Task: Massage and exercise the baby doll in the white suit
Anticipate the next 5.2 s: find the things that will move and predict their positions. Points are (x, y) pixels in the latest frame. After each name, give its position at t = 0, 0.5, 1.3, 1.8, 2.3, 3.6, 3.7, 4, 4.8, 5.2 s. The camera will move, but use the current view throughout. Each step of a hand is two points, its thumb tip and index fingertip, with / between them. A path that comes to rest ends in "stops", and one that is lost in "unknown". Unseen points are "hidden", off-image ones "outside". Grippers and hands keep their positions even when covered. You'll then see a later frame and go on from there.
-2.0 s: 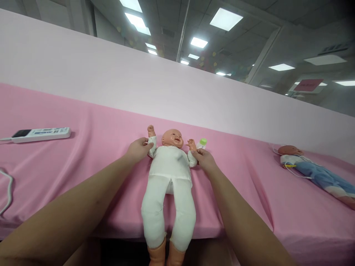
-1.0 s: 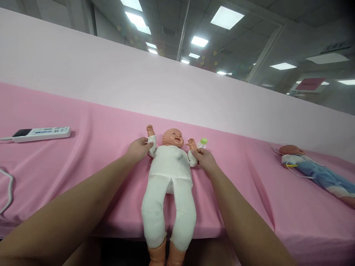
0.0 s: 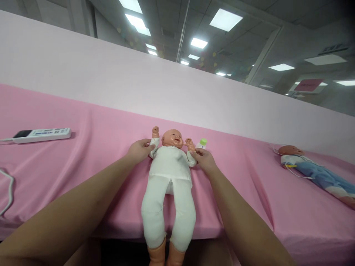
baby doll in white suit: (170, 174) (170, 174) (170, 174) (170, 175) (169, 174) (169, 174) (168, 174) (167, 173) (167, 174) (164, 185)
left hand: (155, 146)/(155, 145) (154, 146)/(153, 148) (158, 147)/(157, 146) (148, 144)/(145, 148) (151, 144)/(149, 146) (141, 141)/(136, 139) (137, 140)/(129, 135) (133, 142)/(128, 136) (173, 132)/(166, 128) (170, 137)/(166, 134)
right hand: (191, 152)/(192, 154) (195, 151)/(196, 156) (187, 153)/(188, 152) (196, 150)/(200, 158) (196, 149)/(198, 153) unknown

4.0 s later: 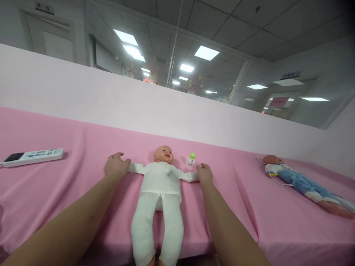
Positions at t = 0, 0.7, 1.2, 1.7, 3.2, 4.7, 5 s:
baby doll in white suit: (160, 190) (160, 191) (157, 203) (157, 202) (161, 206) stops
left hand: (127, 160)/(123, 154) (166, 149)/(159, 145) (162, 154)/(159, 151) (162, 155)/(158, 152) (166, 157)/(162, 153) (164, 155)/(164, 153) (162, 157)/(163, 153)

